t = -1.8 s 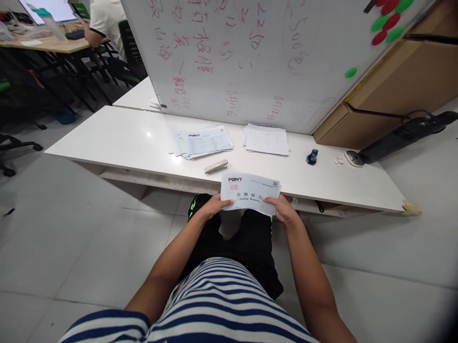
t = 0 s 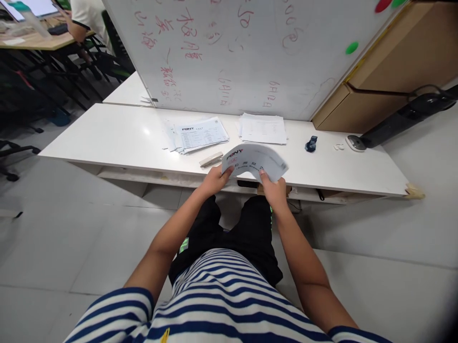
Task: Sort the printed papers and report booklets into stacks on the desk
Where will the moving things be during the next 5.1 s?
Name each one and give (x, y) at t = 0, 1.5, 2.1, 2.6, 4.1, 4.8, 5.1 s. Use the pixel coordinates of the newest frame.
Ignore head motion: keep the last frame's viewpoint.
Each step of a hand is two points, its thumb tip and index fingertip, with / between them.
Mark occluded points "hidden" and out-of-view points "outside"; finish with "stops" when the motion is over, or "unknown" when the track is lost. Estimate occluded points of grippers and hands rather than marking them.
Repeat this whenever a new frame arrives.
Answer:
PONY testing report booklet: (253, 160) (246, 178) stops
left hand: (231, 167)/(234, 166) (225, 147)/(226, 150) (226, 152)/(226, 149) stops
right hand: (261, 172)/(261, 169) (259, 183)/(260, 179) (257, 180)/(257, 176) stops

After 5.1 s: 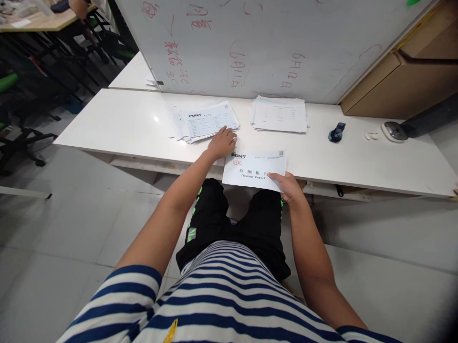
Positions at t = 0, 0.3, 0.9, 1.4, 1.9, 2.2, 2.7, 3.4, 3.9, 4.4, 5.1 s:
PONY testing report booklet: (254, 171) (255, 169) (265, 177) (267, 191) (259, 184) (258, 184) (197, 122) (207, 122) stops
left hand: (235, 140)/(236, 137) (236, 141)/(238, 139) (223, 121)/(228, 122) (239, 191)/(247, 187) (227, 185)/(233, 184) (229, 184)/(236, 183) (185, 126)/(186, 126) (193, 122)/(183, 114) (205, 133)/(198, 123) (207, 135)/(200, 127) unknown
right hand: (267, 174)/(269, 170) (268, 174)/(269, 170) (282, 187)/(284, 182) (280, 204)/(280, 194) (275, 197)/(271, 189) (275, 196)/(271, 184) (304, 160)/(306, 150) (287, 157)/(289, 150) (285, 149)/(291, 135) (278, 132)/(279, 128) (284, 127)/(281, 130)

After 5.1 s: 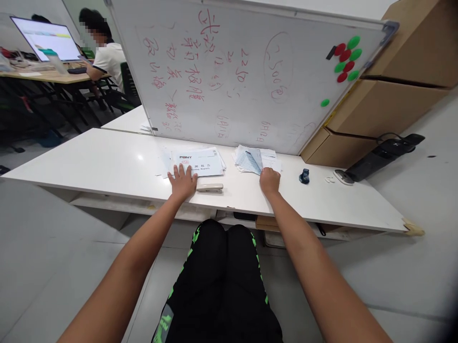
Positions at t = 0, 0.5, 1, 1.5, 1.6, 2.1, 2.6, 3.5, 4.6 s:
bunch of white printed sheets: (255, 160) (258, 159) (246, 191) (244, 190) (244, 189) (246, 191) (246, 193) (237, 195) (246, 195)
right hand: (265, 171)/(262, 173) (265, 172)/(263, 174) (243, 217)/(240, 208) (246, 216)/(244, 209) (246, 217)/(245, 209) (252, 215)/(246, 211) (249, 219)/(246, 218) (273, 177)/(260, 184) (270, 205)/(269, 208)

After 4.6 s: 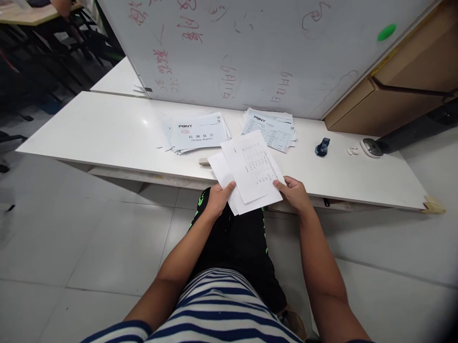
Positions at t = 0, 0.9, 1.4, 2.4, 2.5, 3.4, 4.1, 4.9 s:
beige stapler: (205, 162) (205, 162) (205, 162) (205, 162) (205, 162) (205, 162) (205, 162) (217, 160)
bunch of white printed sheets: (248, 172) (248, 181) (243, 178) (270, 188) (275, 189) (266, 161) (266, 164) (252, 191)
left hand: (234, 182)/(235, 182) (232, 182)/(233, 183) (227, 181)/(230, 181) (245, 189)/(241, 179) (243, 187)/(237, 173) (250, 156)/(247, 153) (246, 162)/(243, 170) (221, 141)/(220, 150)
right hand: (274, 181)/(273, 182) (267, 202)/(265, 200) (265, 199)/(262, 199) (284, 205)/(297, 194) (288, 206)/(298, 196) (280, 167)/(277, 161) (280, 173)/(277, 170) (266, 202)/(265, 199)

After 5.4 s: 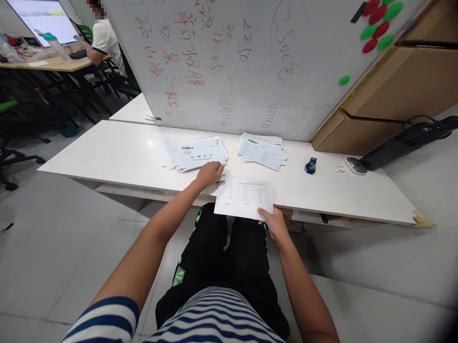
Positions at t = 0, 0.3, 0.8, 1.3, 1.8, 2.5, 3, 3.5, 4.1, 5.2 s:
bunch of white printed sheets: (245, 198) (244, 198) (242, 199) (254, 212) (264, 178) (260, 180) (209, 140) (203, 150) (194, 151) (194, 151)
left hand: (223, 165)/(222, 171) (224, 167)/(223, 169) (224, 165)/(224, 168) (233, 207)/(231, 200) (243, 178)/(244, 169) (247, 181)/(248, 185) (202, 147)/(199, 144) (189, 155)/(184, 152) (224, 174)/(222, 159) (252, 205)/(254, 190)
right hand: (258, 209)/(257, 205) (257, 208)/(257, 205) (256, 210)/(256, 206) (268, 226)/(269, 221) (282, 183)/(282, 173) (263, 187)/(262, 185) (260, 192)/(266, 181) (260, 192)/(263, 182) (260, 192)/(263, 183) (269, 159)/(266, 160)

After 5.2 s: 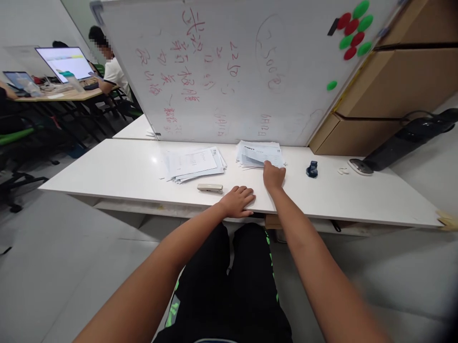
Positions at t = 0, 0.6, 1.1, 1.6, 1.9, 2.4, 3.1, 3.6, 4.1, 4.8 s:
pale blue PONY form sheets: (260, 155) (259, 157) (263, 156) (266, 153) (268, 160) (266, 195) (270, 197) (266, 195) (258, 196) (262, 194)
single white printed sheet: hidden hidden hidden hidden hidden (257, 155) (257, 155) (257, 155) (257, 155) (277, 161)
left hand: (254, 214)/(255, 198) (253, 214)/(254, 198) (253, 214)/(254, 198) (255, 208)/(254, 197) (248, 193)/(247, 196) (237, 180)/(238, 191) (241, 183)/(232, 190) stops
right hand: (268, 165)/(266, 167) (261, 167)/(265, 162) (267, 165)/(267, 165) (270, 165)/(268, 166) (278, 186)/(276, 182) (270, 218)/(274, 212) (266, 223)/(276, 213) (263, 223)/(270, 212) (266, 175)/(266, 166) (298, 180)/(297, 176)

